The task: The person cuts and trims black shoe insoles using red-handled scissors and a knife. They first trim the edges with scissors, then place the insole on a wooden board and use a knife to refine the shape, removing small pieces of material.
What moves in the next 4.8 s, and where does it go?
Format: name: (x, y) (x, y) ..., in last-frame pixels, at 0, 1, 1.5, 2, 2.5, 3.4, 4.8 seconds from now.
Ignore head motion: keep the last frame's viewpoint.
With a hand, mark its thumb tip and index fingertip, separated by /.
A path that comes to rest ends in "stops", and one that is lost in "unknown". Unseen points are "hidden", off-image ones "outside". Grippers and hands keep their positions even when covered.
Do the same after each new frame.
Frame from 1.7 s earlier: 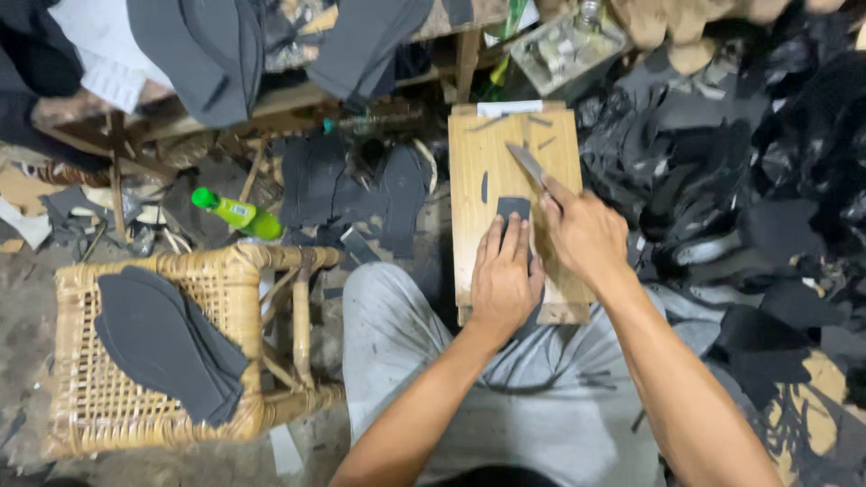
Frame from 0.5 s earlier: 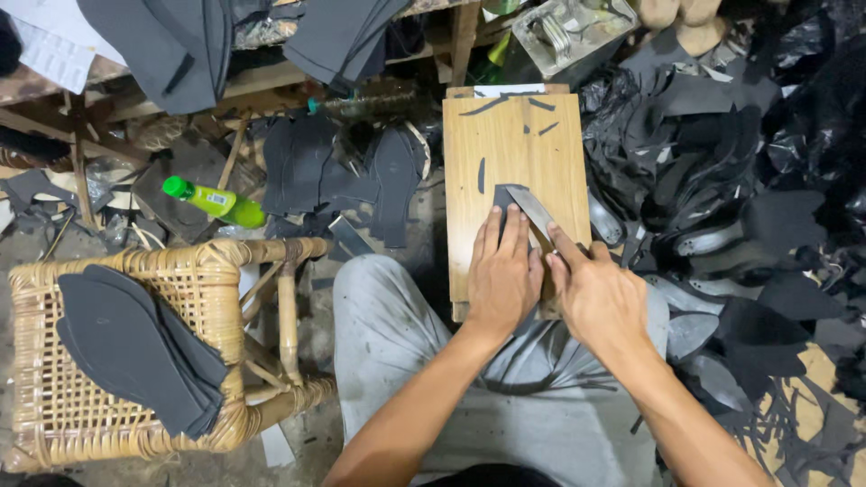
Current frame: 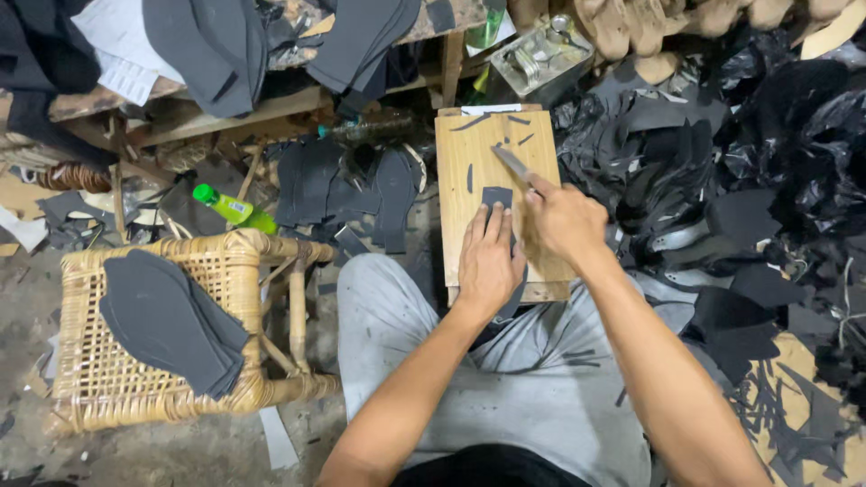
steel knife with dark handle: (524, 174) (529, 223) (520, 221) (528, 212) (523, 224) (524, 224) (530, 179)
right hand: (530, 196)/(529, 175) (534, 251)/(532, 222) (522, 239)/(526, 215) (537, 238)/(538, 214) (528, 249)/(528, 223) (528, 247)/(529, 222) (524, 201)/(532, 181)

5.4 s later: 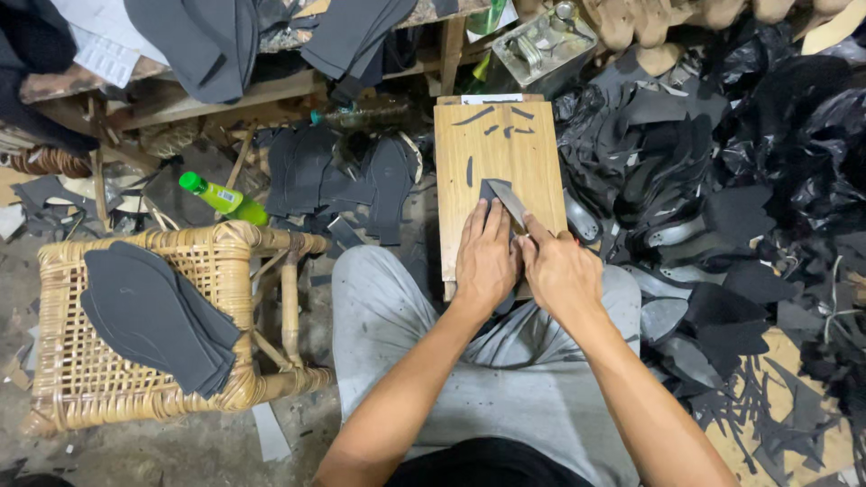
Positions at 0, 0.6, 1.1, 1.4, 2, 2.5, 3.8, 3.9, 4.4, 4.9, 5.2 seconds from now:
steel knife with dark handle: (520, 216) (551, 209) (634, 217) (633, 206) (541, 235) (531, 235) (543, 236) (542, 233) (535, 222) (549, 230) (549, 233)
black shoe insole: (498, 243) (503, 258) (531, 269) (524, 285) (488, 255) (481, 247) (474, 242) stops
left hand: (515, 244)/(503, 209) (508, 217)/(478, 180) (534, 275)/(549, 262) (538, 266)/(536, 237) (514, 255)/(498, 217) stops
right hand: (523, 237)/(528, 214) (527, 218)/(547, 198) (559, 272)/(603, 204) (571, 263)/(606, 206) (549, 265)/(555, 238) (532, 259)/(534, 233) (553, 262)/(551, 236) (553, 260)/(550, 233) (546, 248)/(543, 222) (562, 259)/(556, 232) (562, 260)/(556, 233)

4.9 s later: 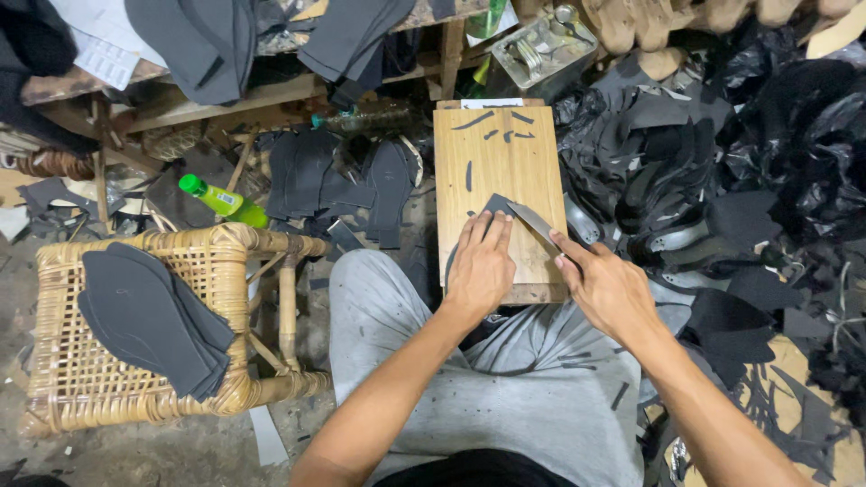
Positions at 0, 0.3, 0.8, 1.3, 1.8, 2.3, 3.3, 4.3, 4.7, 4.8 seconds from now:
steel knife with dark handle: (549, 234) (550, 237) (539, 229) (532, 225) (532, 222) (526, 222) (510, 212) (543, 208) (607, 221) (624, 221)
black shoe insole: (475, 249) (475, 247) (472, 245) (471, 245) (474, 250) (472, 245) (464, 244) (475, 258) (512, 271) (512, 270)
left hand: (508, 260)/(505, 217) (508, 259)/(505, 219) (505, 258)/(503, 217) (503, 258)/(501, 216) (507, 257)/(504, 217) (505, 256)/(501, 215) (494, 245)/(492, 209) (490, 222)/(460, 175) (507, 261)/(507, 249) (514, 277)/(523, 262)
right hand: (562, 263)/(557, 237) (562, 264)/(557, 237) (550, 256)/(546, 228) (542, 251)/(539, 223) (545, 250)/(540, 220) (540, 251)/(535, 221) (516, 239)/(516, 211) (526, 213)/(526, 209) (545, 272)/(589, 206) (546, 284)/(604, 201)

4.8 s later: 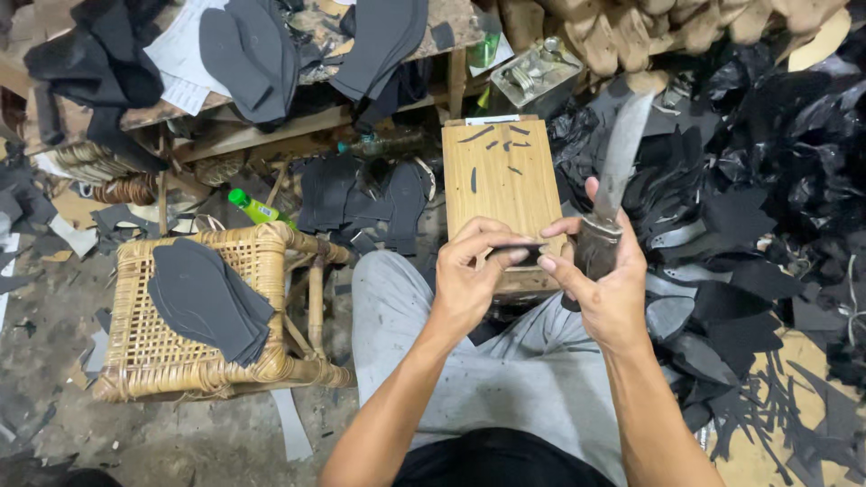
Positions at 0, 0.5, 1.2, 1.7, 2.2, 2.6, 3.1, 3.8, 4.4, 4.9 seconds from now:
steel knife with dark handle: (609, 200) (626, 206) (548, 239) (532, 236) (529, 229) (510, 200) (539, 233) (536, 233) (503, 210) (528, 226)
black shoe insole: (514, 252) (530, 264) (484, 263) (496, 261) (496, 259) (483, 256) (477, 251) stops
left hand: (517, 258)/(523, 243) (526, 264)/(532, 250) (511, 249)/(498, 220) stops
right hand: (545, 261)/(592, 186) (554, 258)/(596, 192) (557, 265)/(559, 240) (536, 260)/(537, 237) (534, 253)/(534, 230) (522, 223)/(520, 204) (550, 255)/(545, 232) (550, 255)/(545, 232) (519, 230)/(513, 210) (541, 247)/(536, 225)

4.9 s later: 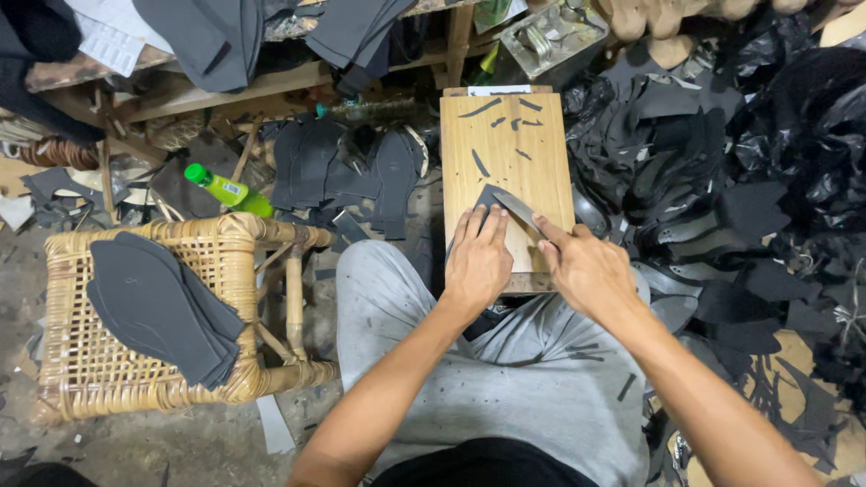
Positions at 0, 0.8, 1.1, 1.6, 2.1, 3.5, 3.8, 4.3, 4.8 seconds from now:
steel knife with dark handle: (530, 219) (511, 206) (499, 199) (513, 198) (508, 205) (522, 217) (521, 184) (558, 224) (547, 244)
black shoe insole: (472, 241) (466, 231) (463, 227) (469, 233) (467, 236) (485, 242) (490, 241) (500, 260) (496, 260)
left hand: (503, 249)/(502, 211) (495, 236)/(492, 200) (500, 221)/(492, 194) (496, 237)/(493, 197) (497, 237)/(490, 201) (521, 240)/(499, 207) (513, 235)/(497, 198) (496, 232)/(472, 195) (502, 236)/(464, 188)
right hand: (544, 244)/(539, 218) (512, 228)/(514, 203) (500, 218)/(507, 194) (517, 219)/(519, 197) (510, 228)/(515, 204) (526, 245)/(530, 220) (523, 211)/(530, 187) (531, 250)/(544, 218) (514, 264)/(552, 221)

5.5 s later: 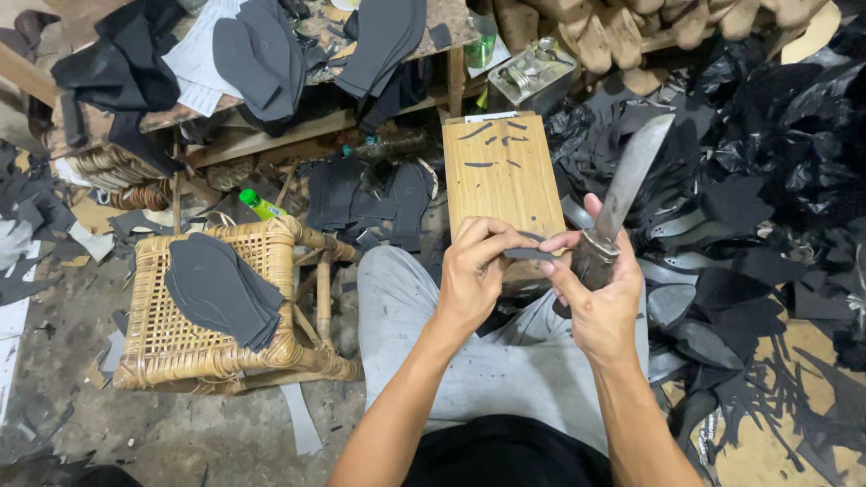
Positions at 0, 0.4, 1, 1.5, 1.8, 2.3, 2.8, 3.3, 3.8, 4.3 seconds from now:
steel knife with dark handle: (608, 227) (635, 223) (588, 233) (544, 239) (542, 239) (537, 233) (540, 220) (588, 261) (610, 245) (612, 261)
black shoe insole: (529, 254) (532, 261) (495, 260) (475, 256) (476, 257) (476, 254) (479, 253) (505, 264) (509, 282) (527, 321)
left hand: (505, 256)/(527, 239) (522, 270)/(524, 257) (506, 232)/(494, 199) (502, 245)/(503, 223) (505, 247)/(507, 226) (504, 247)/(506, 226) (503, 247)/(501, 219) (512, 269)/(514, 255) (521, 288)/(526, 273) (507, 275)/(509, 255)
right hand: (544, 263)/(591, 200) (558, 259)/(608, 195) (579, 246)/(589, 214) (553, 265)/(554, 241) (554, 263)/(551, 239) (552, 254)/(547, 230) (549, 231)/(548, 214) (550, 291)/(571, 250) (540, 276)/(587, 208) (579, 287)/(587, 249)

